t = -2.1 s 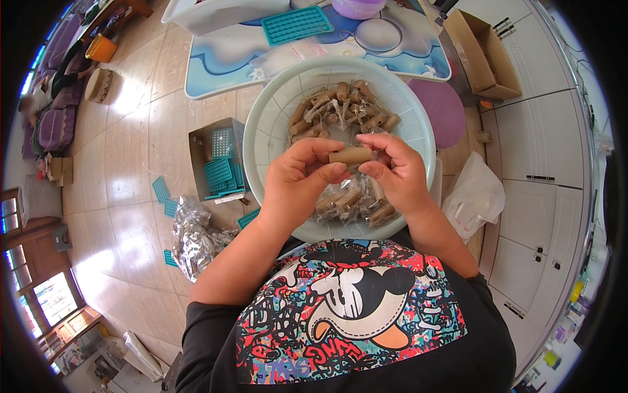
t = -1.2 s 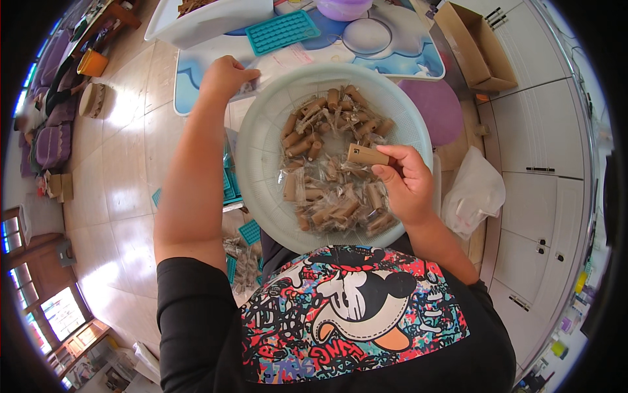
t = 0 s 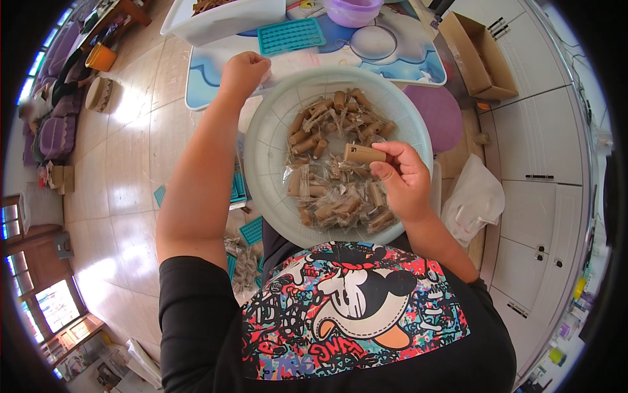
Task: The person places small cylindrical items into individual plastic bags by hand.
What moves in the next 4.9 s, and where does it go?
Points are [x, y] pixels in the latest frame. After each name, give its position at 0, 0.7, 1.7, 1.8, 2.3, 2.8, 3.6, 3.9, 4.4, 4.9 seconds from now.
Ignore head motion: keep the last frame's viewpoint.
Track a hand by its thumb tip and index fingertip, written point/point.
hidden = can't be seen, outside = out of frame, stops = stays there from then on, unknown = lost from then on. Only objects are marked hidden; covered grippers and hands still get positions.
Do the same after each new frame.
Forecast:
brown cylindrical tube: [365, 154] [359, 161] [386, 136] [381, 135] [355, 161] [342, 177] [332, 189] [331, 188] [340, 193] [326, 185]
small clear plastic bag: [270, 73] [294, 40] [326, 127] [333, 142] [342, 160] [347, 172] [337, 183] [335, 183] [344, 187] [335, 175]
left hand: [266, 65]/[266, 66] [286, 48]/[280, 51] [313, 129]/[308, 132] [318, 144]/[314, 148] [340, 176]/[337, 166] [344, 182]/[347, 180] [340, 167]/[345, 161] [336, 163]/[345, 160] [345, 177]/[352, 168] [328, 163]/[333, 154]
right hand: [373, 164]/[375, 148] [366, 170]/[369, 154] [392, 147]/[400, 129] [389, 145]/[397, 128] [368, 167]/[364, 148] [359, 176]/[356, 163] [352, 186]/[351, 173] [356, 175]/[354, 167] [348, 156]/[354, 158] [392, 139]/[379, 143]

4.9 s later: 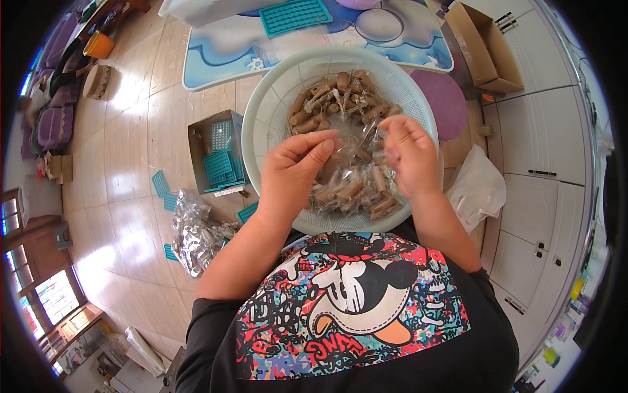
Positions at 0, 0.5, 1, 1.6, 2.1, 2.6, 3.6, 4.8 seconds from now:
brown cylindrical tube: [327, 167] [340, 172] [343, 177] [389, 151] [389, 151] [389, 151] hidden hidden
small clear plastic bag: [336, 157] [343, 166] [346, 171] [386, 148] [386, 148] [386, 148] hidden hidden
brown cylindrical tube: hidden hidden hidden hidden [342, 107] [342, 130] [396, 135] [374, 127]
left hand: [329, 145]/[334, 136] [328, 150]/[335, 144] [331, 165]/[338, 158] [359, 121]/[368, 117] [338, 83]/[335, 79] [351, 96]/[353, 81] [385, 133]/[383, 117] [273, 38]/[258, 35]
right hand: [396, 122]/[383, 126] [360, 149]/[354, 148] [363, 153]/[359, 149] [394, 180]/[395, 167] [394, 130]/[396, 118] [370, 91]/[367, 97] [415, 87]/[412, 95] [380, 135]/[381, 119]

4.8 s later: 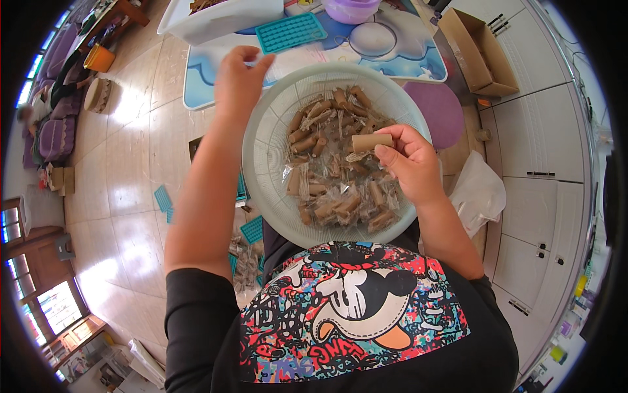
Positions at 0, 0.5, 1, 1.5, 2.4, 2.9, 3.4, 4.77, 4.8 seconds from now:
brown cylindrical tube: [372, 142] [363, 153] [387, 126] [380, 115] [345, 144] [334, 169] [341, 176] [341, 182] [341, 183]
small clear plastic bag: hidden [279, 60] [299, 67] [333, 133] [343, 153] [339, 164] [345, 168] [347, 175] [347, 176]
left hand: [272, 56]/[257, 53] [270, 60]/[260, 61] [277, 65]/[277, 67] [313, 134]/[312, 137] [341, 157]/[344, 147] [337, 147]/[344, 143] [343, 149]/[348, 141] [330, 162]/[334, 155] [332, 164]/[335, 157]
right hand: [378, 150]/[378, 135] [371, 159]/[368, 148] [390, 140]/[390, 125] [387, 126]/[391, 112] [361, 147]/[360, 135] [359, 160]/[355, 154] [362, 149]/[366, 138] [369, 154]/[363, 154] [366, 154]/[360, 155]

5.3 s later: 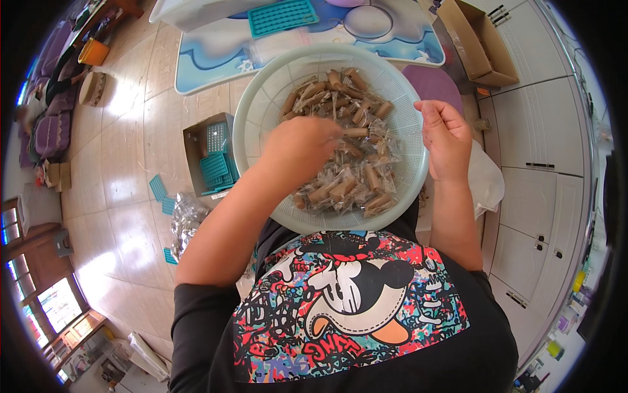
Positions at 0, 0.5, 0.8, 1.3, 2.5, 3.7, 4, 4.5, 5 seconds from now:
brown cylindrical tube: [355, 132] [363, 128] [363, 139] [353, 139] [349, 141] [363, 105] [350, 135] [346, 139] [334, 146]
small clear plastic bag: hidden hidden hidden hidden [267, 53] [324, 120] [336, 147] [343, 135] [341, 143]
left hand: [334, 146]/[335, 129] [357, 141]/[358, 126] [359, 150]/[360, 135] [345, 135]/[352, 130] [262, 45]/[249, 47] [299, 122]/[296, 125] [329, 142]/[327, 130] [333, 151]/[331, 134] [333, 154]/[337, 143]
right hand: [427, 105]/[416, 106] [412, 114]/[403, 111] [395, 128]/[389, 128] [367, 145]/[380, 144] [357, 146]/[359, 133] [367, 118]/[382, 102] [363, 135]/[363, 118] [360, 140]/[356, 122] [367, 130]/[366, 115]

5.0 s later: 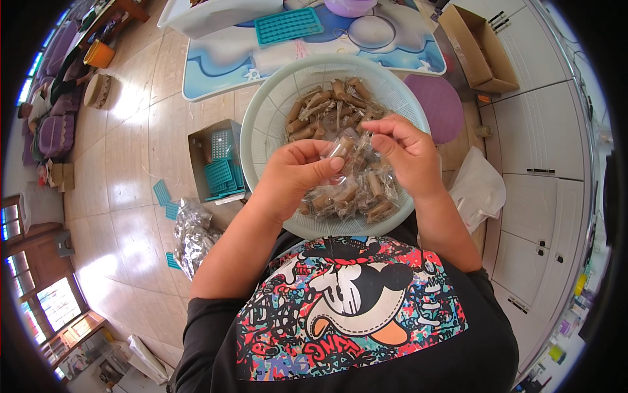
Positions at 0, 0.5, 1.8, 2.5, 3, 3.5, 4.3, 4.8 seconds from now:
brown cylindrical tube: [339, 153] [332, 166] [325, 170] [334, 172] [367, 156] [367, 156] hidden hidden
small clear plastic bag: [346, 150] [336, 162] [332, 160] [340, 166] [369, 153] [369, 153] hidden hidden
left hand: [338, 161]/[342, 151] [338, 158]/[339, 148] [319, 143]/[323, 135] [320, 157]/[327, 154] [361, 120]/[368, 112] [360, 103]/[360, 90] [312, 122]/[320, 117] [317, 131]/[309, 122]
right hand: [372, 138]/[370, 124] [352, 169]/[352, 159] [391, 117]/[380, 123] [362, 146]/[355, 148] [387, 168]/[387, 162] [410, 148]/[410, 143] [343, 157]/[354, 168] [339, 153]/[348, 142]

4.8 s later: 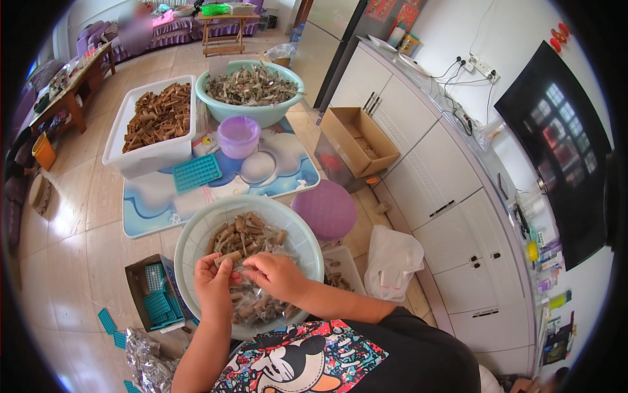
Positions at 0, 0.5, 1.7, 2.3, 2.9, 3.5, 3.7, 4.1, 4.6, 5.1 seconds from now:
brown cylindrical tube: [229, 258] [242, 266] [269, 255] [278, 234] [266, 253] [254, 269] [249, 280] [249, 286] [255, 289] [247, 287]
small clear plastic bag: hidden hidden [174, 209] [225, 237] [247, 261] [256, 270] [250, 278] [251, 282] [256, 285] [249, 282]
left hand: [227, 260]/[220, 254] [238, 268]/[236, 260] [165, 208]/[161, 207] [209, 227]/[206, 231] [234, 264]/[230, 264] [251, 278]/[253, 273] [250, 273]/[253, 268] [248, 270]/[252, 265] [252, 278]/[256, 271] [235, 272]/[239, 267]
right hand: [245, 273]/[250, 264] [254, 266]/[250, 258] [273, 257]/[271, 249] [282, 242]/[283, 227] [270, 262]/[271, 245] [268, 265]/[264, 257] [261, 275]/[259, 270] [265, 276]/[263, 272] [251, 259]/[255, 258] [263, 263]/[259, 262]

